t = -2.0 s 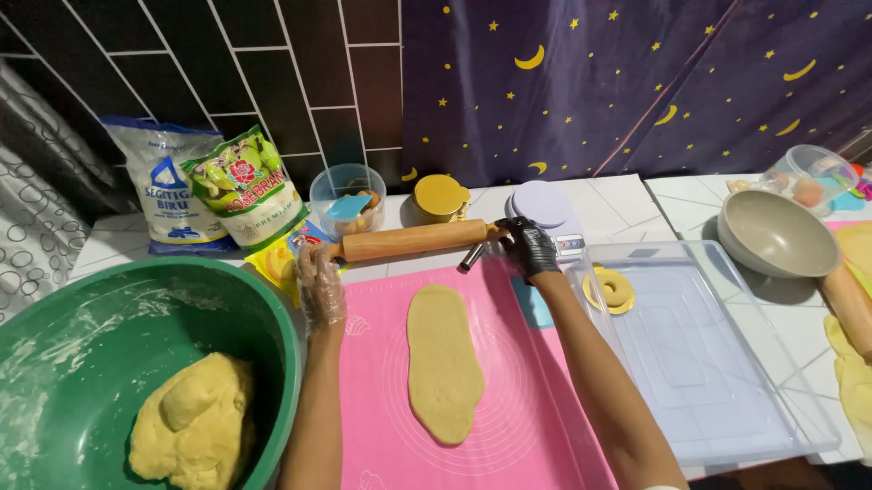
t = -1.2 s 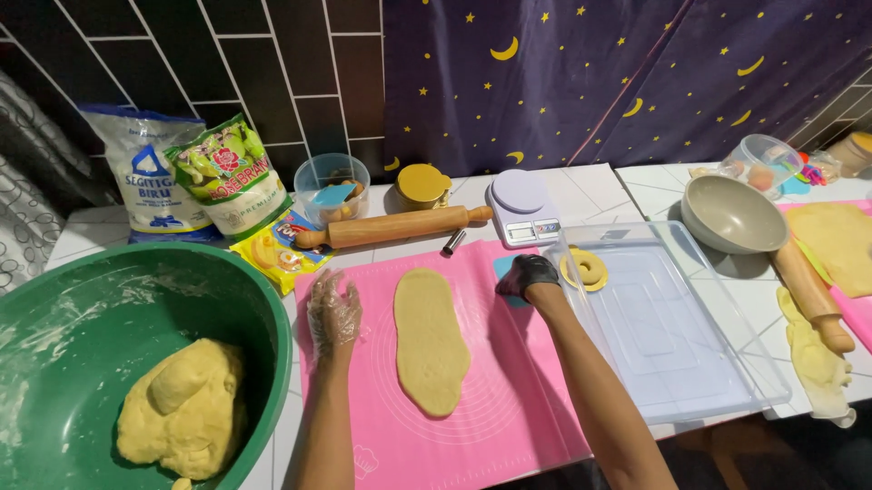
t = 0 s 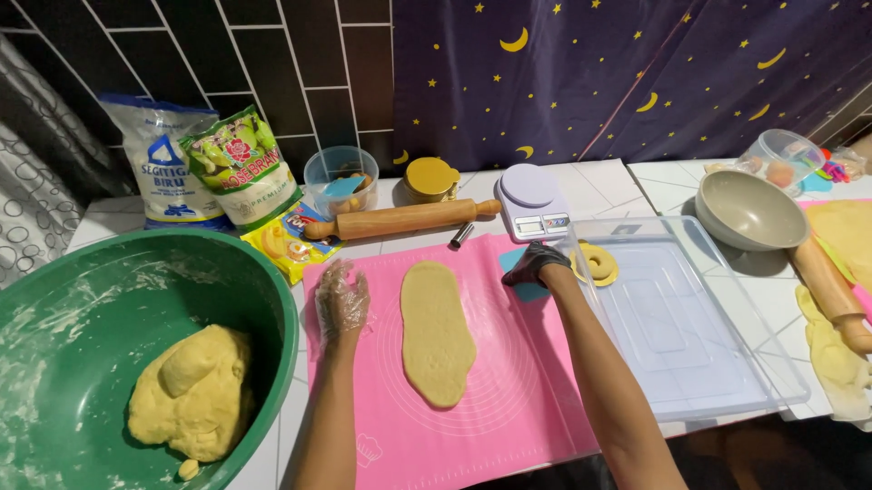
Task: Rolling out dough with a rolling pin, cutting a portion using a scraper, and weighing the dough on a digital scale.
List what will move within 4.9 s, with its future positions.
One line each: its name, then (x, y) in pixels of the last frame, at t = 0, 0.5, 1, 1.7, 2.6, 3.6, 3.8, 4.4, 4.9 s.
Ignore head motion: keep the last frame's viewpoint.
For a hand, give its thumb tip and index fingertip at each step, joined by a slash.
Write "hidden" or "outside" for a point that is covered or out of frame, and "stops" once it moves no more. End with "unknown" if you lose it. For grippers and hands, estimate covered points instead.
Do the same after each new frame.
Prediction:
blue plastic dough scraper: (520, 272) (520, 275) (518, 277) (518, 280) (515, 279) (443, 265) (420, 277) (428, 286) (500, 261)
right hand: (504, 277)/(530, 254) (507, 286)/(532, 259) (502, 284)/(529, 253) (496, 287)/(524, 251) (509, 315)/(520, 252) (433, 265)/(437, 256) (423, 283)/(422, 272) (438, 285)/(434, 278) (494, 272)/(504, 257)

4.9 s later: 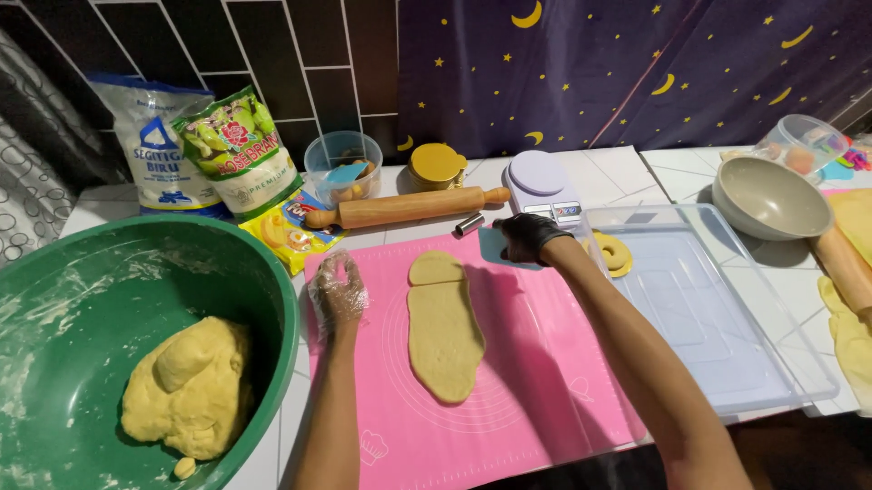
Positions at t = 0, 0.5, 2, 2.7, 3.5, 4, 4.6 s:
left hand: (346, 260)/(342, 258) (349, 261)/(345, 258) (354, 262)/(349, 258) (354, 260)/(350, 261) (324, 283)/(302, 269) (328, 260)/(317, 246) (332, 245)/(329, 252)
right hand: (498, 260)/(509, 245) (505, 243)/(524, 212) (471, 239)/(468, 229) (458, 256)/(457, 245) (455, 260)/(456, 246) (454, 259)/(455, 248) (424, 268)/(432, 249)

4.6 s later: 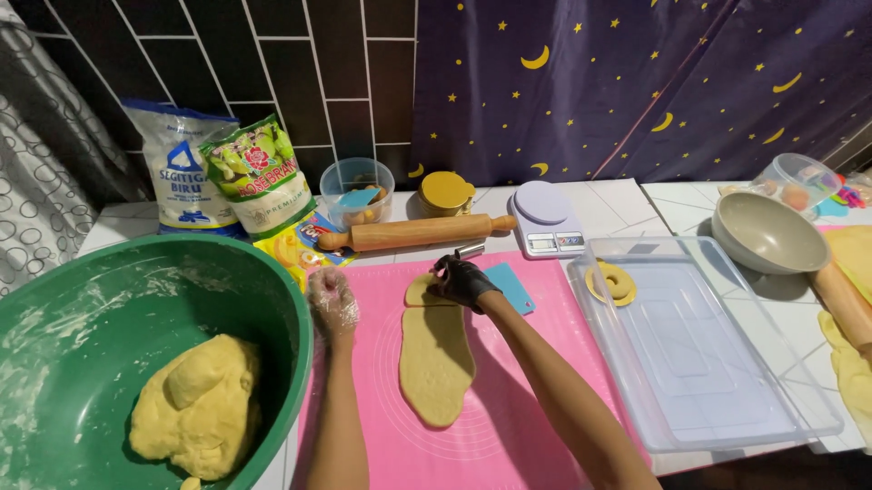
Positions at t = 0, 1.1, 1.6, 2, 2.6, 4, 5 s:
small dough portion: (428, 291) (552, 201) (541, 199) (536, 195) (546, 203) stops
left hand: (338, 271)/(334, 277) (347, 269)/(342, 278) (349, 271)/(345, 279) (350, 269)/(345, 278) (354, 274)/(349, 280) (383, 297)/(376, 303) (408, 323)/(409, 319)
right hand: (427, 295)/(435, 277) (555, 202)/(561, 195) (558, 199)/(559, 188) (526, 189)/(534, 187) (444, 290)/(441, 281) (459, 316)/(472, 306) (450, 319)/(452, 310)

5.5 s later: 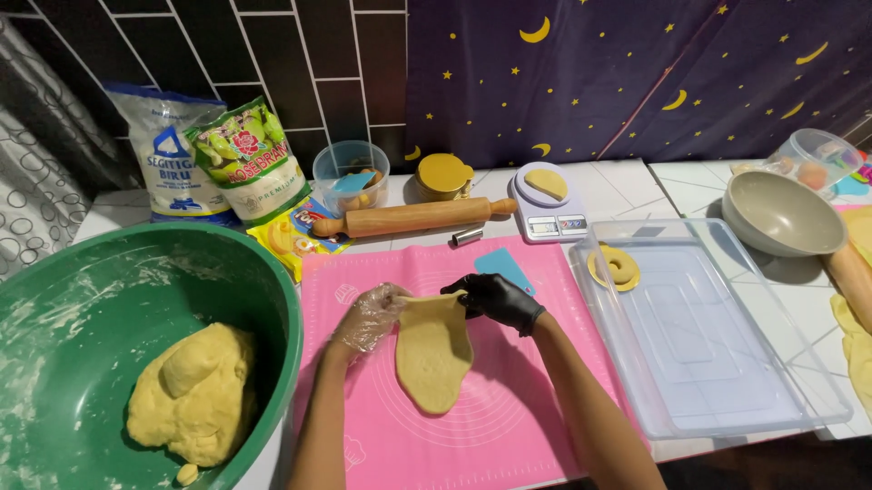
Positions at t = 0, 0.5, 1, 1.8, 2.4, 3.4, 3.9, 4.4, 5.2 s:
large flattened dough sheet: (433, 351) (435, 382) (439, 383) (440, 364) (428, 261) (409, 296) stops
small dough portion: (546, 184) (546, 184) (546, 184) (546, 184) (546, 184) (546, 184) (538, 169) (538, 166) (476, 199)
left hand: (404, 303)/(411, 297) (394, 427)/(420, 395) (424, 375)/(416, 352) (407, 360)/(414, 351) (398, 267)/(399, 258) (300, 264)/(325, 252) (282, 263)/(307, 249) (286, 264)/(308, 250) (307, 260)/(322, 251)
right hand: (454, 299)/(448, 291) (483, 410)/(449, 390) (453, 376)/(458, 352) (472, 350)/(467, 340) (462, 262)/(458, 246) (521, 207)/(520, 202) (560, 169)/(560, 165) (542, 164)/(556, 162) (489, 190)/(494, 179)

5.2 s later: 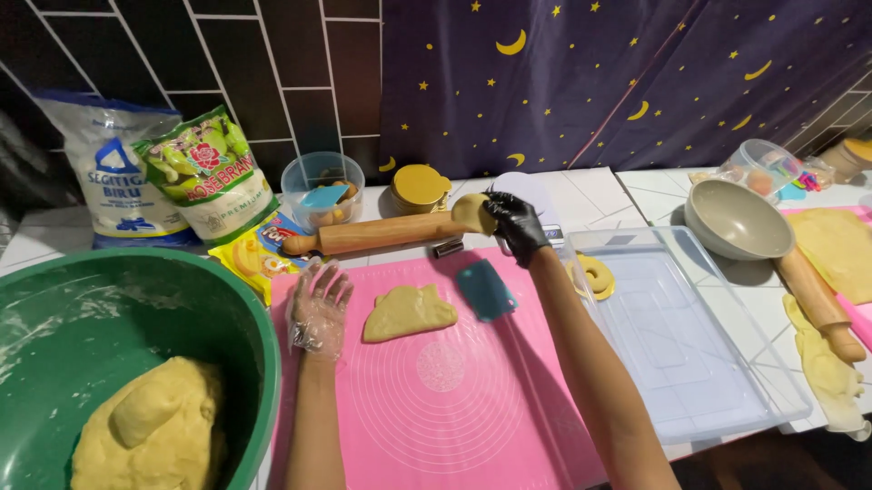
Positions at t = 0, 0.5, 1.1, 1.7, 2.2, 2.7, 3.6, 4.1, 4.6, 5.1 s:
small dough portion: (471, 212) (394, 313) (411, 304) (445, 307) (447, 311) (446, 288) (446, 299) (458, 316) (447, 302) (454, 309)
left hand: (300, 274)/(315, 264) (398, 281)/(407, 267) (390, 273)/(383, 250) (325, 280)/(353, 252) (285, 280)/(316, 258) (294, 277)/(322, 257) (299, 276)/(325, 257) stops
right hand: (483, 204)/(487, 192) (404, 300)/(404, 285) (404, 309)/(407, 283) (449, 274)/(421, 284) (428, 297)/(437, 314) (449, 272)/(425, 275) (449, 271)/(435, 283) (465, 271)/(452, 311) (449, 269)/(421, 268) (460, 265)/(446, 305)

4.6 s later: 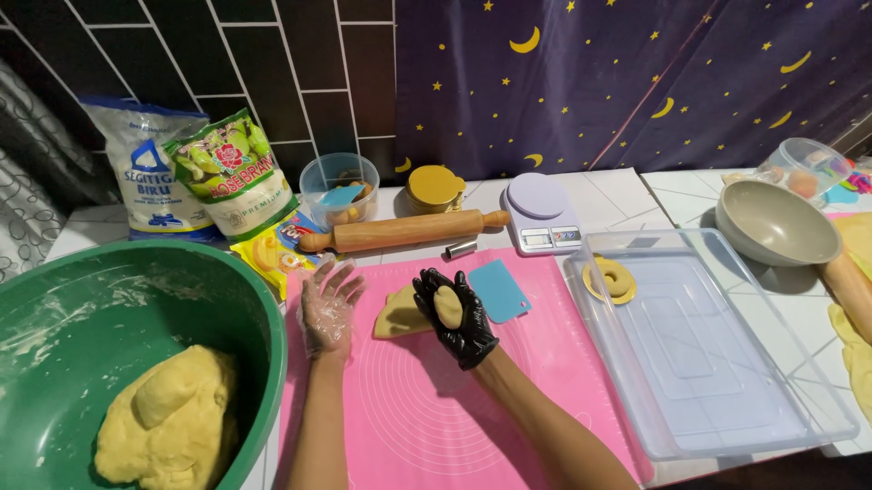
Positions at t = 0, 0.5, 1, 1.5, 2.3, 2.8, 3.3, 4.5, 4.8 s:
small dough portion: (447, 306) (453, 313) (445, 311) (428, 297) (432, 294) (459, 320) (447, 306) stops
right hand: (452, 270)/(424, 270) (463, 266)/(449, 309) (459, 275)/(436, 281) (449, 275)/(442, 288) (439, 276)/(426, 281) (472, 273)/(465, 311) (458, 272)/(442, 274) (453, 270)/(429, 273) (461, 268)/(431, 268)

